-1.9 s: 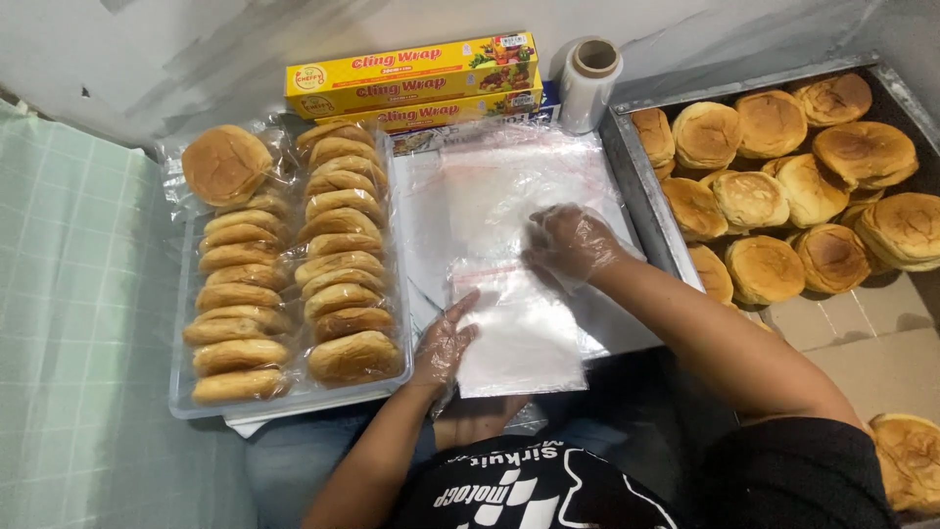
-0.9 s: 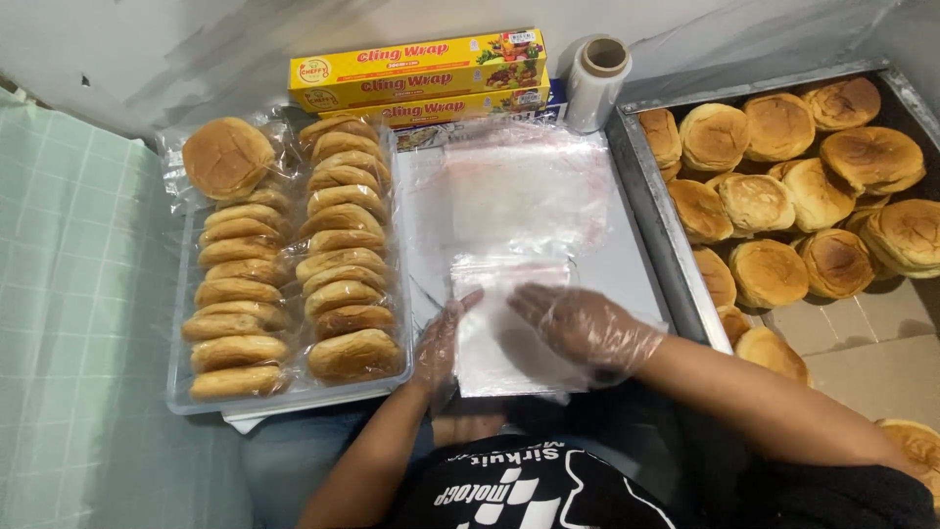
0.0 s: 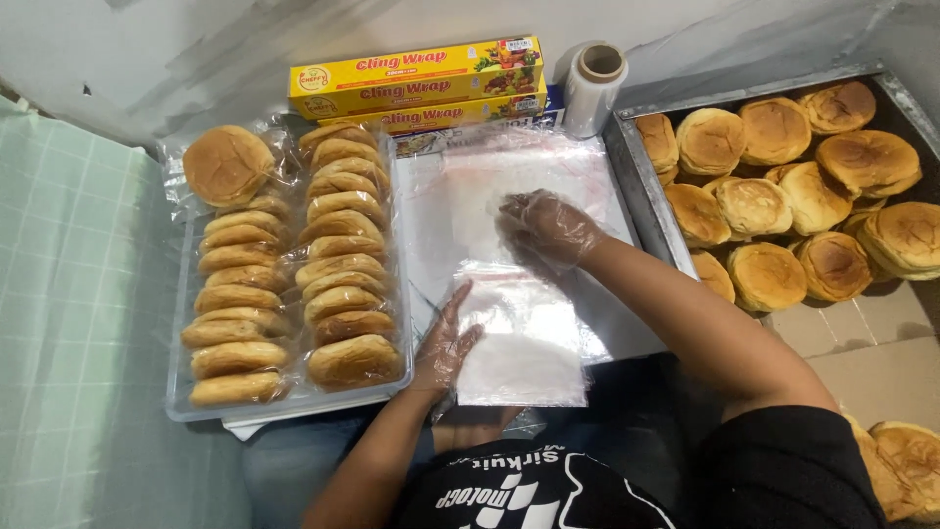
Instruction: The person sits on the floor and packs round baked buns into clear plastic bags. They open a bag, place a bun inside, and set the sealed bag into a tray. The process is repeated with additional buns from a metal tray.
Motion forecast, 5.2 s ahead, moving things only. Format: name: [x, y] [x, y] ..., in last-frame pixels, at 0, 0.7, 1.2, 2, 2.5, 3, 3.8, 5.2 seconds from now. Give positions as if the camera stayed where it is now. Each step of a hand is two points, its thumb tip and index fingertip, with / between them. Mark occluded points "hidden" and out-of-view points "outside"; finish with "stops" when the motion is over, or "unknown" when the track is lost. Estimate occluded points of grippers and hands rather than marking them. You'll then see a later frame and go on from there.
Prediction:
left hand: [479, 330]/[464, 283] [465, 309]/[483, 294] [455, 307]/[483, 296] [479, 314]/[486, 297] [477, 338]/[473, 290] [476, 334]/[474, 290] [471, 321]/[481, 298] [468, 329]/[480, 297]
right hand: [515, 245]/[509, 229] [524, 235]/[528, 227] [513, 235]/[521, 227] [589, 378]/[567, 368] [536, 250]/[515, 239] [512, 268]/[502, 254] [547, 229]/[546, 222] [529, 216]/[530, 207]

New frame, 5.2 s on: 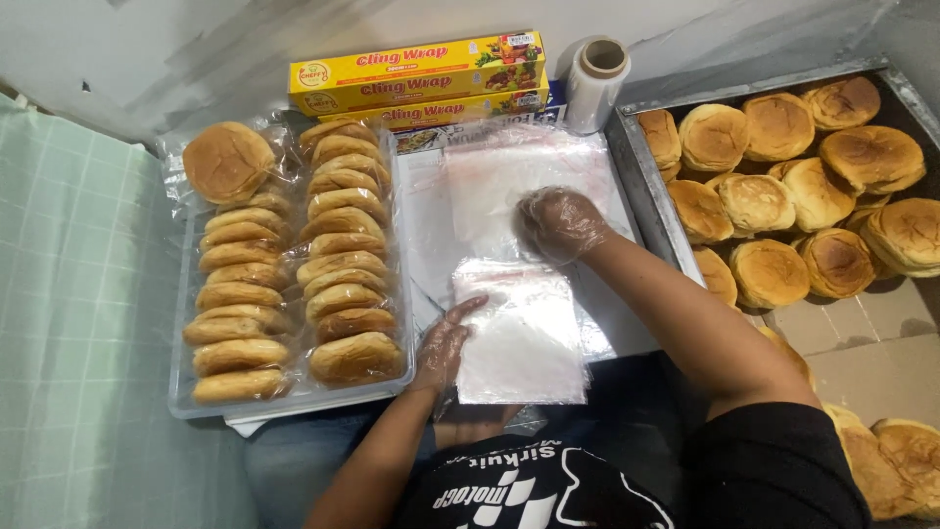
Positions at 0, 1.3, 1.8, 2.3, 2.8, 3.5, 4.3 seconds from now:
left hand: [469, 329]/[481, 297] [472, 331]/[465, 287] [485, 336]/[448, 277] [477, 327]/[480, 292] [481, 320]/[483, 292] [480, 331]/[472, 284] [477, 331]/[479, 290]
right hand: [530, 214]/[530, 206] [562, 381]/[550, 370] [520, 219]/[518, 204] [545, 205]/[539, 198] [587, 364]/[568, 354] [518, 237]/[514, 232] [515, 218]/[511, 214]

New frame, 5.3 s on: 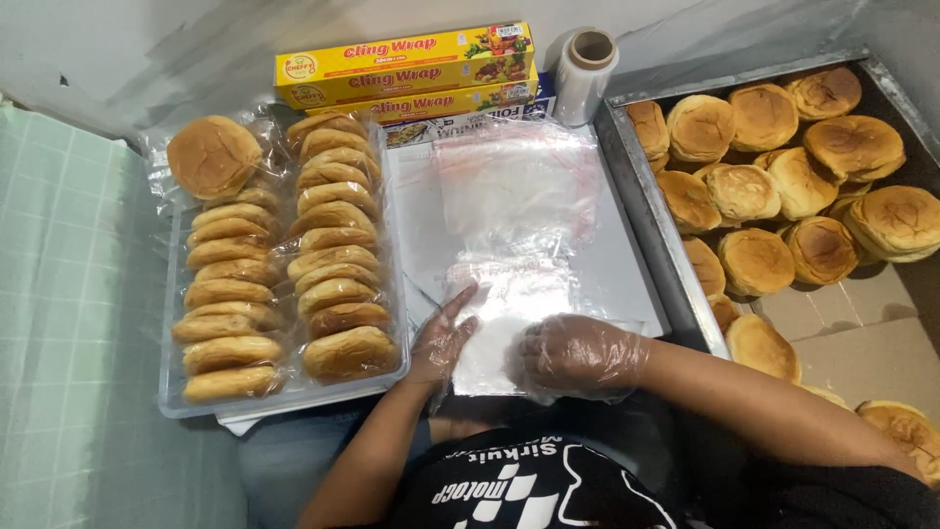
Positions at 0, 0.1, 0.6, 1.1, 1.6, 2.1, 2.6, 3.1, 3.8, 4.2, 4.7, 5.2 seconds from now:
stack of clear plastic bags: [510, 328] [509, 328] [521, 323] [526, 288] [524, 294] [517, 281] [506, 294] [524, 330] [527, 331] [525, 340] [530, 340] [543, 342]
clear plastic bag: hidden hidden hidden hidden hidden hidden hidden [519, 191] [519, 191] [510, 191] [550, 152] [567, 266]
left hand: [471, 317]/[467, 280] [468, 321]/[467, 282] [464, 326]/[428, 279] [440, 291]/[443, 279] [497, 299]/[455, 287] [489, 297]/[452, 270] [462, 294]/[438, 270] [490, 336]/[457, 273] [506, 327]/[506, 301] [507, 327]/[506, 300] [512, 329]/[504, 278] [513, 269]/[505, 243]
right hand: [531, 372]/[544, 368] [537, 351]/[558, 352] [541, 274]/[567, 251] [555, 281]/[562, 253] [545, 286]/[562, 272] [547, 280]/[548, 250] [533, 303]/[547, 258] [562, 312]/[581, 319] [501, 210]/[510, 185] [482, 212]/[488, 153] [555, 175]/[592, 121] [604, 259]/[631, 189]

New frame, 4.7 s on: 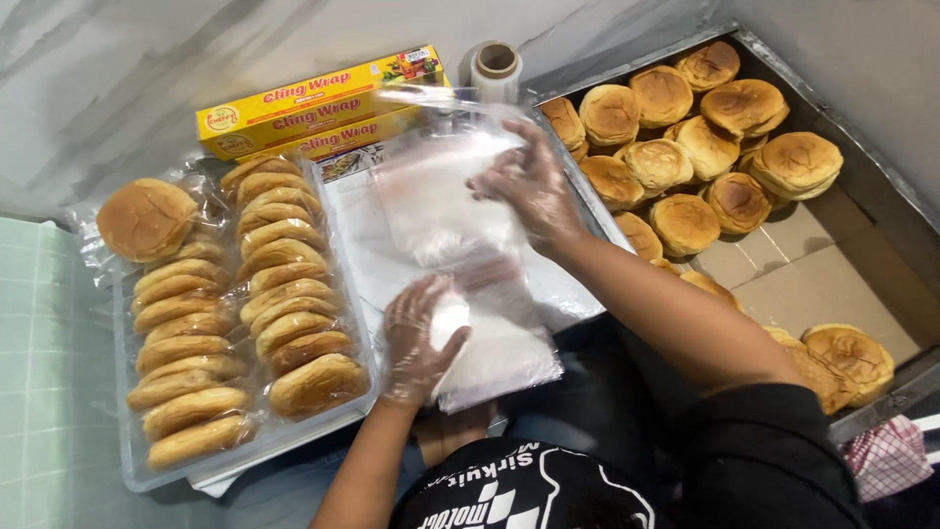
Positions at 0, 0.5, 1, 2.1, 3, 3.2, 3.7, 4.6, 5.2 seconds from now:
clear plastic bag: [458, 154] [499, 256] [493, 277] [492, 285] [490, 286] [496, 294] [490, 306] [491, 310] [512, 322]
left hand: [469, 329]/[454, 283] [462, 273]/[449, 250] [461, 281]/[458, 282] [454, 282]/[451, 286] [520, 318]/[508, 287] [501, 302]/[506, 298] [471, 337]/[468, 305] [487, 324]/[488, 314] [461, 303]/[473, 277]
right hand: [476, 177]/[500, 123] [537, 244]/[548, 177] [522, 256]/[510, 219] [509, 270]/[504, 230] [528, 255]/[535, 210] [515, 272]/[524, 238] [492, 294]/[488, 274] [492, 312]/[469, 277] [648, 226]/[655, 190]

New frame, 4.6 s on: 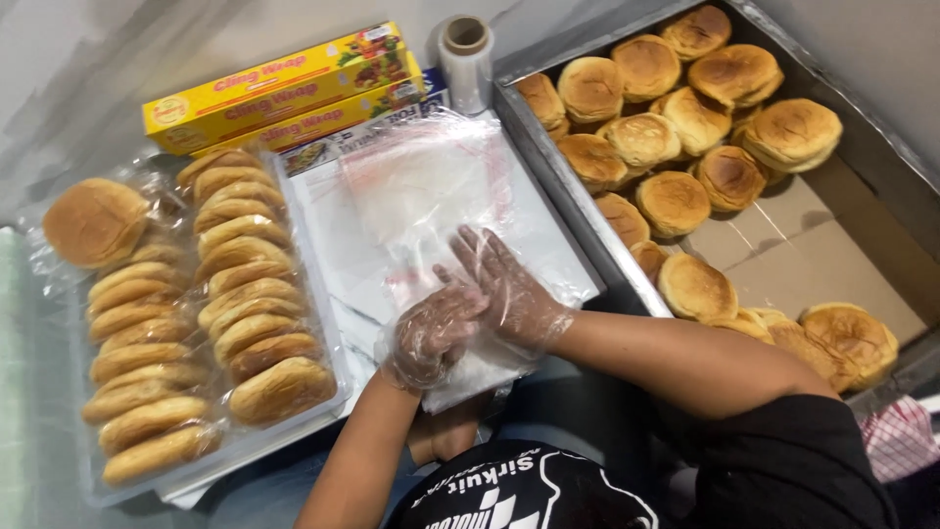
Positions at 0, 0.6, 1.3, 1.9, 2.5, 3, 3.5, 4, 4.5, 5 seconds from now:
clear plastic bag: [467, 306] [484, 319] [484, 319] [484, 319] [484, 319] [473, 318] [480, 313] [467, 295] [473, 290] [477, 293]
round baked bun: [849, 341] [849, 341] [855, 320] [844, 328] [793, 196] [501, 312] [488, 274] [471, 265] [468, 252] [467, 262]
left hand: [467, 319]/[468, 309] [428, 301]/[440, 273] [430, 297]/[444, 273] [432, 297]/[444, 272] [429, 289]/[440, 264] [431, 294]/[441, 263] [447, 308]/[459, 270] [492, 328]/[507, 292] [529, 334]/[544, 297] [506, 369]/[434, 283]
right hand: [466, 309]/[440, 273] [624, 212]/[630, 173] [842, 331]/[898, 321] [841, 325]/[878, 318] [768, 213]/[807, 205] [515, 288]/[504, 273] [525, 272]/[510, 248] [496, 279]/[489, 257] [506, 274]/[503, 251] [505, 281]/[503, 222]

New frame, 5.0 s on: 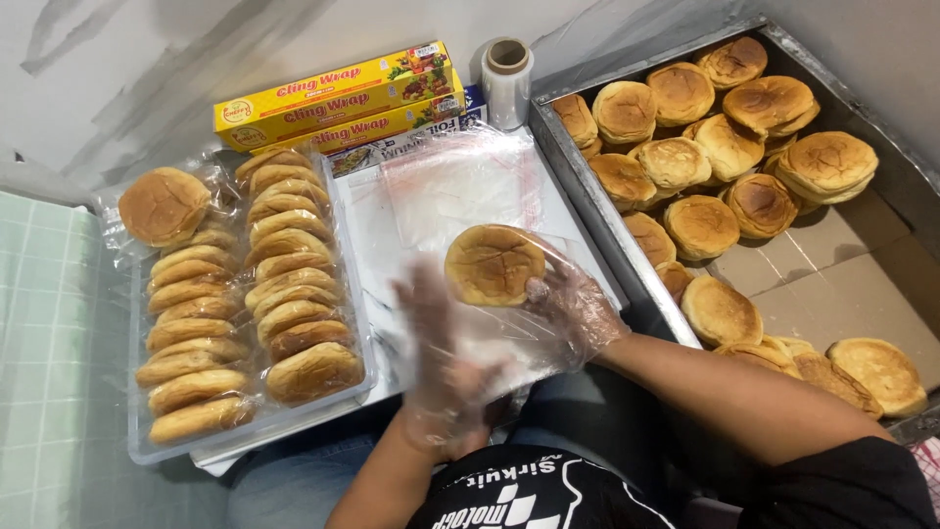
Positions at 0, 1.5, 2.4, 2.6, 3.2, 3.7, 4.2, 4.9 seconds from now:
clear plastic bag: [502, 297] [481, 331] [481, 333] [481, 336] [483, 351] [481, 355] [469, 330] [500, 337]
round baked bun: [495, 266] [476, 316] [472, 313] [471, 316] [470, 339] [466, 347] [453, 310] [501, 337]
left hand: [527, 368]/[465, 280] [425, 296]/[426, 286] [450, 317]/[452, 296] [426, 307]/[446, 293] [431, 327]/[457, 292] [393, 314]/[423, 279] [373, 324]/[382, 283] [451, 310]/[457, 289]
right hand: [530, 287]/[532, 232] [509, 340]/[493, 298] [521, 324]/[507, 276] [508, 308]/[504, 267] [516, 325]/[501, 284] [515, 328]/[503, 316] [520, 319]/[494, 271] [538, 289]/[513, 273]

